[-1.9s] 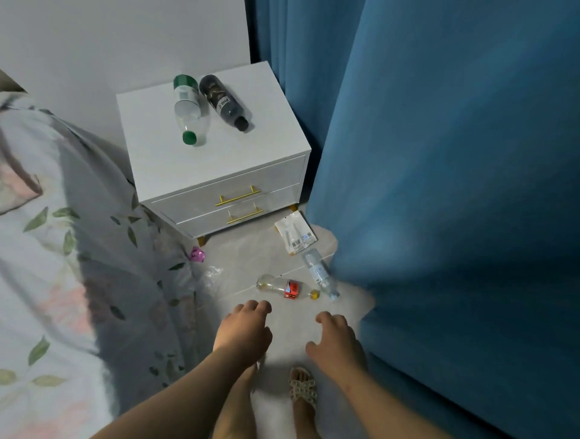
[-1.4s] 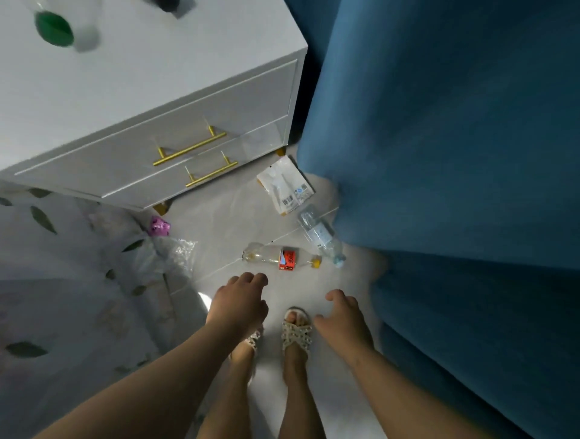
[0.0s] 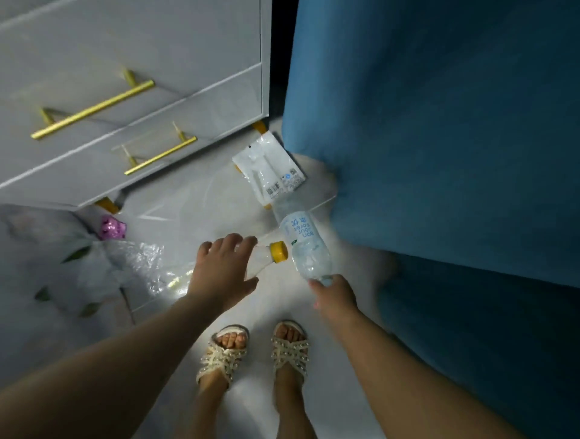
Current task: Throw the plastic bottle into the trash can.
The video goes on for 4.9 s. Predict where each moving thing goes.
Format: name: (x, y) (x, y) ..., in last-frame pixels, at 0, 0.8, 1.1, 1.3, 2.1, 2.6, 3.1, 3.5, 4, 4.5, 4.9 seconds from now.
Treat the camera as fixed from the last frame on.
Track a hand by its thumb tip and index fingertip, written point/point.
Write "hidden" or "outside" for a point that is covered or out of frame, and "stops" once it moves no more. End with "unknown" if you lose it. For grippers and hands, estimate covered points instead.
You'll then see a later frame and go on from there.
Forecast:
clear bottle with red label and yellow cap: (227, 269) hidden hidden hidden hidden hidden hidden hidden outside outside outside
clear bottle with pale blue label: (302, 235) outside hidden hidden hidden hidden hidden outside outside outside outside

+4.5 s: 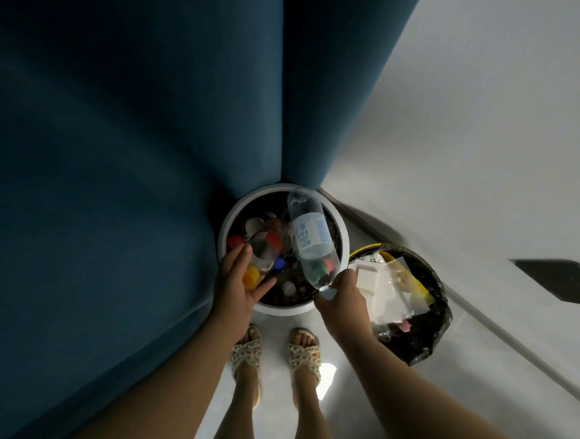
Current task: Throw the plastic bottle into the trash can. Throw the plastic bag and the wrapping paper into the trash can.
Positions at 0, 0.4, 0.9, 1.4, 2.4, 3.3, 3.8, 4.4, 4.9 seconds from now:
clear bottle with red label and yellow cap: (265, 249) (263, 271) (271, 283) (271, 283) (271, 283) hidden hidden hidden hidden
clear bottle with pale blue label: (313, 239) (302, 267) (288, 246) (288, 245) (288, 245) hidden hidden hidden hidden
left hand: (255, 253)/(251, 245) (261, 301)/(247, 281) (256, 291)/(249, 272) (229, 282)/(227, 251) unknown
right hand: (314, 294)/(329, 284) (317, 324)/(328, 301) (295, 306)/(304, 284) (281, 302)/(303, 258) unknown

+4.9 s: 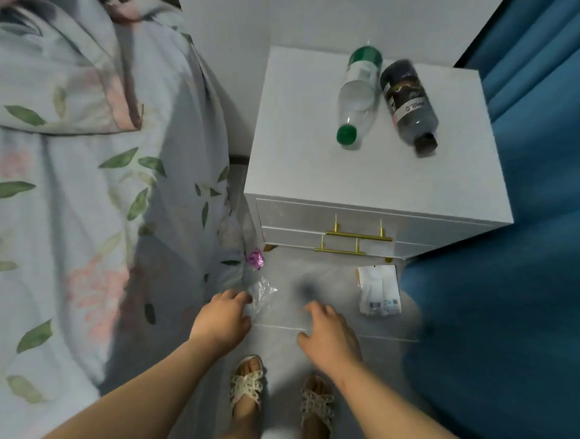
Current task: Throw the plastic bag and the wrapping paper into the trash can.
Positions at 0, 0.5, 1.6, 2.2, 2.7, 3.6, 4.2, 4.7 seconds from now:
clear plastic bag: (260, 295) (260, 295) (302, 292) (303, 293) (303, 300) (310, 299) (316, 291) (312, 287)
small pink wrapper: (256, 260) (256, 260) (256, 260) (259, 257) (277, 274) (306, 289) (313, 279) (304, 277)
left hand: (248, 310)/(251, 291) (263, 308)/(259, 291) (300, 284)/(302, 286) (272, 279)/(270, 258) (276, 282)/(283, 269) (311, 294)/(308, 293) (314, 288)/(317, 279) (307, 282)/(310, 279)
right hand: (301, 328)/(306, 307) (299, 292)/(298, 277) (303, 299)/(314, 274) (317, 294)/(312, 290) (320, 298)/(316, 294) (317, 293)/(317, 290) (319, 287)/(317, 285) (354, 294)/(379, 280)

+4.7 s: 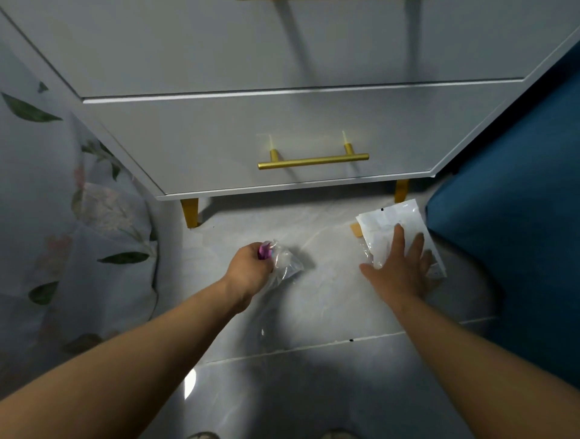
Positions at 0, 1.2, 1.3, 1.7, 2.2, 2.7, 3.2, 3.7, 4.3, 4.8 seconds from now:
clear plastic bag: (282, 263) (266, 262) (271, 265) (276, 281) (277, 297) hidden hidden hidden hidden hidden
small pink wrapper: (265, 252) (239, 254) (244, 258) (250, 262) (257, 260) hidden hidden hidden hidden hidden
white pouch with tan top strip: (399, 241) (283, 244) (283, 252) (284, 265) (285, 282) hidden hidden hidden hidden hidden
left hand: (270, 257)/(277, 251) (263, 249)/(273, 238) (264, 248)/(272, 241) (262, 265)/(272, 255) (271, 274)/(275, 270) unknown
right hand: (362, 262)/(399, 226) (311, 259)/(296, 254) (310, 262)/(291, 262) (317, 249)/(298, 258) (302, 305)/(308, 276) unknown

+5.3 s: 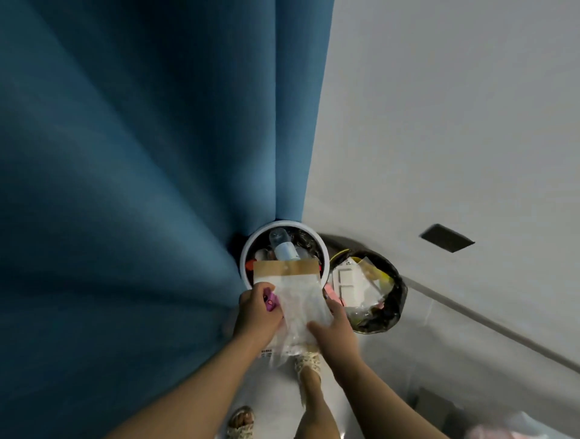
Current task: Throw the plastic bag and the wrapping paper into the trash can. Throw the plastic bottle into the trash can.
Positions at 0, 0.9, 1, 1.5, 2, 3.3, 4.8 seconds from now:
clear plastic bag: (288, 321) (359, 293) (358, 295) (353, 295) (353, 295) hidden hidden
small pink wrapper: (270, 300) (352, 282) (352, 284) hidden hidden hidden hidden
white pouch with tan top strip: (291, 306) (361, 289) (360, 289) (355, 287) stops
left hand: (277, 304)/(275, 290) (354, 283)/(352, 272) (355, 288)/(353, 273) (346, 293)/(349, 272) (346, 284)/(350, 268) unknown
right hand: (310, 324)/(319, 299) (372, 299)/(382, 282) (368, 301)/(377, 283) (365, 302)/(377, 279) (368, 306)/(380, 276) unknown

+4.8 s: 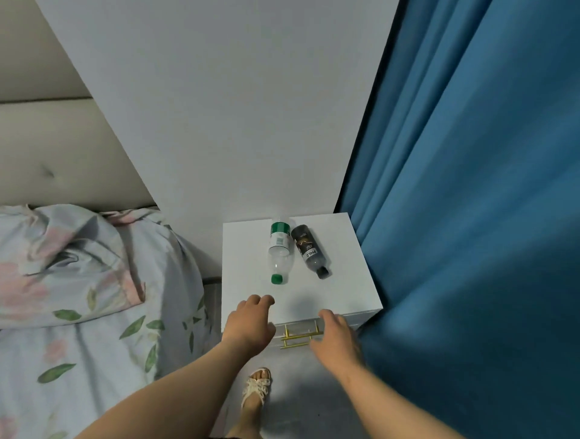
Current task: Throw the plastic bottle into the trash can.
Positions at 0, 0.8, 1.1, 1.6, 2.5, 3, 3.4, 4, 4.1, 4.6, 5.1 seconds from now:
clear bottle with green label and cap: (280, 249) (280, 249) (281, 246) (282, 248) (325, 228) (411, 346) outside hidden hidden hidden hidden
dark bottle with black cap: (309, 250) (309, 250) (308, 249) (309, 251) (335, 252) (408, 390) outside hidden hidden hidden hidden
left hand: (271, 318)/(272, 294) (275, 271)/(260, 265) (288, 272)/(271, 269) (296, 272)/(287, 276) (301, 233)/(296, 235) (392, 336)/(383, 319) outside unknown
right hand: (314, 336)/(318, 312) (315, 273)/(324, 267) (316, 271)/(327, 269) (315, 271)/(318, 275) (340, 250)/(340, 268) (422, 384)/(416, 410) outside unknown

